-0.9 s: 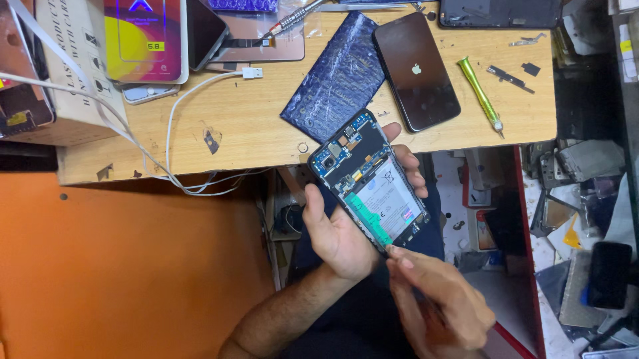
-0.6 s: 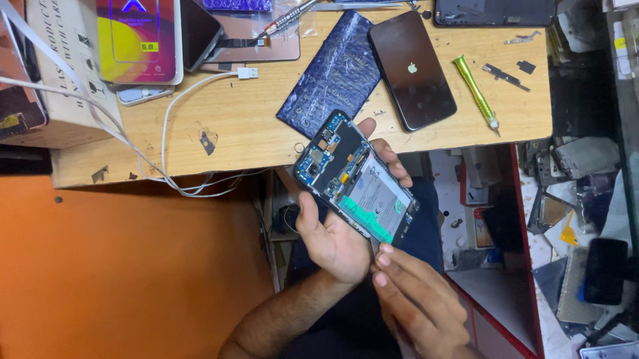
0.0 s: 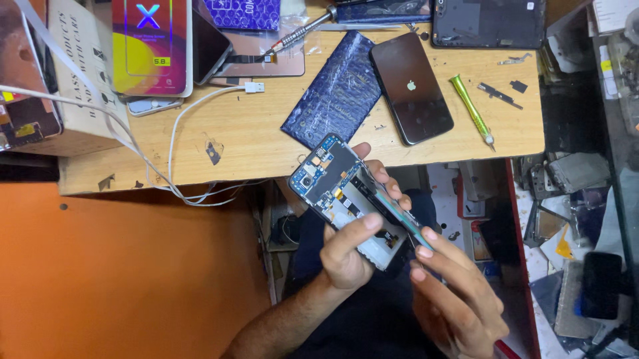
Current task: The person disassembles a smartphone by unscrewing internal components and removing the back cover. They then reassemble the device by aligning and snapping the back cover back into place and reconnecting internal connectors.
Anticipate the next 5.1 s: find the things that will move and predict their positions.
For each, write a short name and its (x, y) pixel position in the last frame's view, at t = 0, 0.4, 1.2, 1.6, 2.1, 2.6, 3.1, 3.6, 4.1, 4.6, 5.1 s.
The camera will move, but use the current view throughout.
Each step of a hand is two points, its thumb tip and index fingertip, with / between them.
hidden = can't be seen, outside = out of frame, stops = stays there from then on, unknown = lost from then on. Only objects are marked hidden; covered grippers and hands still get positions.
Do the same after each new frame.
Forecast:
opened smartphone with exposed circuit board: (349, 204) (344, 202) (261, 234) (290, 249) (344, 240) (351, 241) (363, 242) (361, 237) (356, 228) (345, 222) (341, 221)
white phone battery with green strip: (394, 212) (392, 218) (267, 113) (267, 125) stops
flat metal pry tool: (504, 349) (409, 261) (295, 156) (397, 144) (413, 287) (408, 295) (411, 305) (411, 326) (415, 337) (426, 356) outside
black and gold flex cable: hidden hidden (283, 227) (313, 256) (361, 254) (365, 258) (376, 261) (383, 253) (383, 253) (385, 268) (387, 278)
left hand: (366, 217)/(366, 147) (372, 210)/(356, 145) (180, 216)/(271, 160) (206, 217)/(324, 184) (280, 208)/(352, 197) (296, 194)/(380, 187) (306, 198)/(392, 192) (298, 187)/(396, 190) (291, 182)/(391, 180) (280, 178)/(383, 173) (273, 183)/(378, 171)
right hand: (408, 261)/(423, 266) (438, 260)/(454, 253) (293, 143)/(279, 121) (334, 143)/(328, 131) (362, 225)/(359, 210) (373, 228)/(378, 224) (390, 235)/(395, 235) (401, 250)/(405, 259) (406, 266)/(411, 275) (412, 281)/(419, 291) (414, 289)/(423, 301)

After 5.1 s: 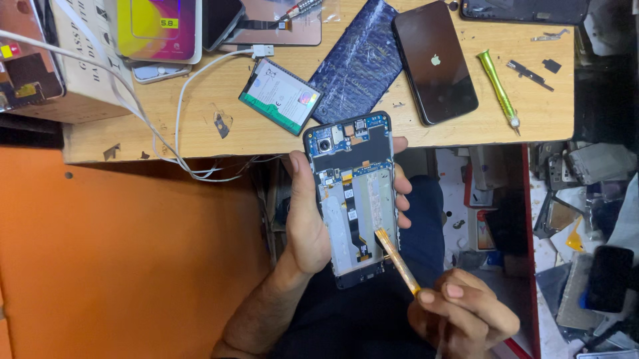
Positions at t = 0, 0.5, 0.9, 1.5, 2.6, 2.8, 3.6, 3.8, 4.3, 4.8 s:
opened smartphone with exposed circuit board: (354, 199) (363, 204) (371, 203) (379, 210) (370, 208) (369, 208) (359, 204) stops
flat metal pry tool: (440, 345) (447, 315) (452, 289) (461, 247) (451, 294) (456, 297) (468, 301) (467, 314) hidden hidden
black and gold flex cable: (396, 260) (394, 235) (399, 239) (399, 240) (400, 261) (401, 262) (403, 263) (403, 263) (401, 249) (405, 255)
left hand: (285, 156)/(396, 148) (300, 150)/(403, 152) (309, 146)/(407, 150) (326, 153)/(410, 151) (303, 175)/(406, 161) (300, 177)/(404, 162) (287, 174)/(393, 155) (285, 182)/(393, 157) stops
right hand: (423, 273)/(433, 285) (399, 239)/(409, 219) (404, 231)/(398, 218) (400, 237)/(402, 223) (409, 264)/(410, 258) (411, 266)/(413, 262) (413, 270)/(417, 264) (407, 263)/(417, 268) (395, 248)/(410, 236) (389, 245)/(397, 233)

